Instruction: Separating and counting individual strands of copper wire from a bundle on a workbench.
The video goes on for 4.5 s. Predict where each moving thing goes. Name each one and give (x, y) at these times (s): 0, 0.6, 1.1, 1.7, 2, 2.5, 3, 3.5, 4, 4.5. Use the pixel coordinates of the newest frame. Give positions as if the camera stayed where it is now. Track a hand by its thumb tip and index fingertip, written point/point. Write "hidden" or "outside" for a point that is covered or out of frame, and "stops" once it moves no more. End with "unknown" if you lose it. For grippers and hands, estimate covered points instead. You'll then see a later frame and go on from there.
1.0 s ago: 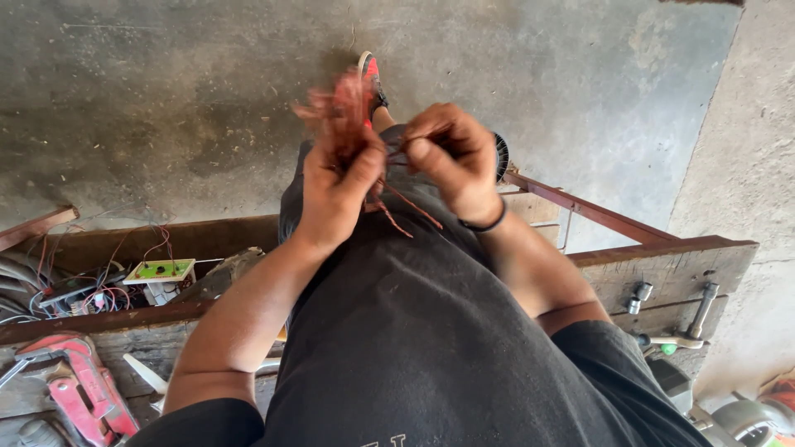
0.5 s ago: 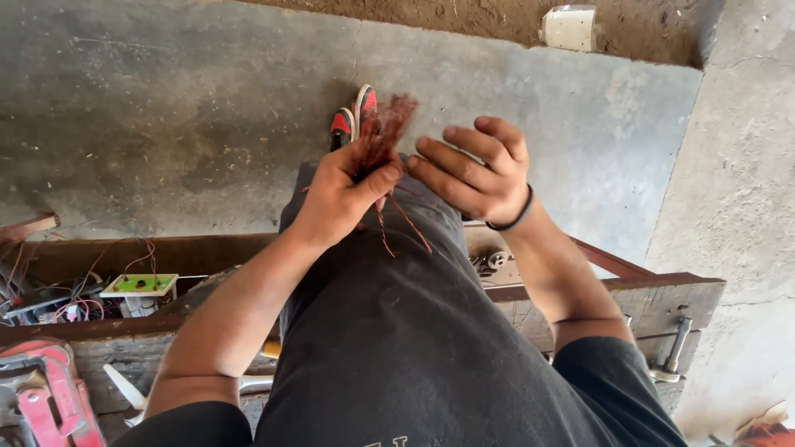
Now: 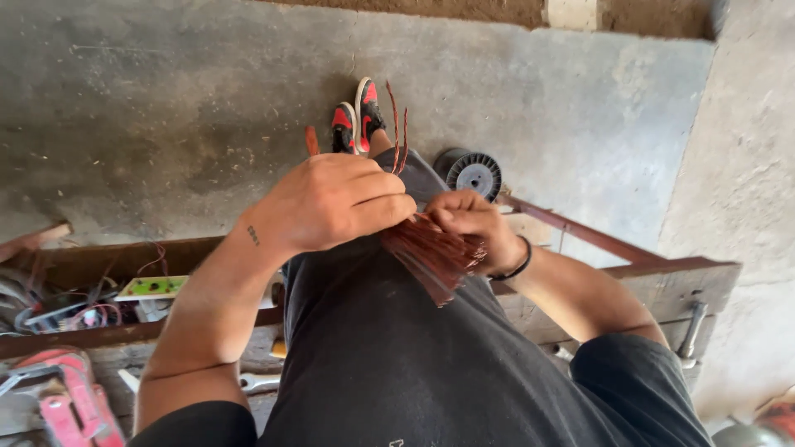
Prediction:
bundle of copper wire strands: (395, 226) (376, 217) (385, 216) (397, 208) (397, 204) (405, 195) (352, 144) (392, 172) (378, 196) (367, 188)
left hand: (404, 202)/(405, 208) (382, 183)/(391, 187) (383, 167)/(396, 191) (402, 171)/(409, 192) (405, 172)/(410, 189) (418, 173)/(418, 185) (370, 134)/(384, 134) (394, 174)/(401, 168) (389, 190)/(395, 181) (382, 182)/(395, 173)
right hand: (439, 214)/(434, 231) (423, 195)/(414, 211) (424, 194)/(422, 215) (468, 179)/(440, 195) (453, 208)/(450, 222) (460, 196)/(454, 206) (424, 204)/(419, 219) (420, 183)/(432, 144) (408, 176)/(427, 178) (407, 175)/(407, 167)

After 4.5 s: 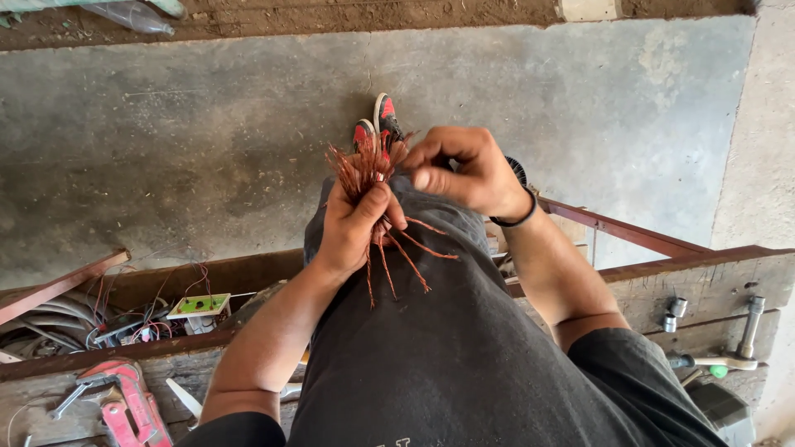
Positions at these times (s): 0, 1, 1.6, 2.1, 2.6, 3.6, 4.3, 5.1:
left hand: (385, 186)/(398, 177) (398, 192)/(402, 190) (404, 193)/(403, 184) (392, 187)/(408, 164) (389, 192)/(399, 163) (380, 195)/(390, 182) (391, 189)/(395, 196) (383, 186)/(390, 189)
right hand: (404, 176)/(406, 170) (407, 175)/(410, 168) (436, 152)/(435, 157) (416, 181)/(414, 168) (406, 167)/(407, 166) (412, 166)/(411, 170) (401, 171)/(400, 168) (411, 175)/(412, 153)

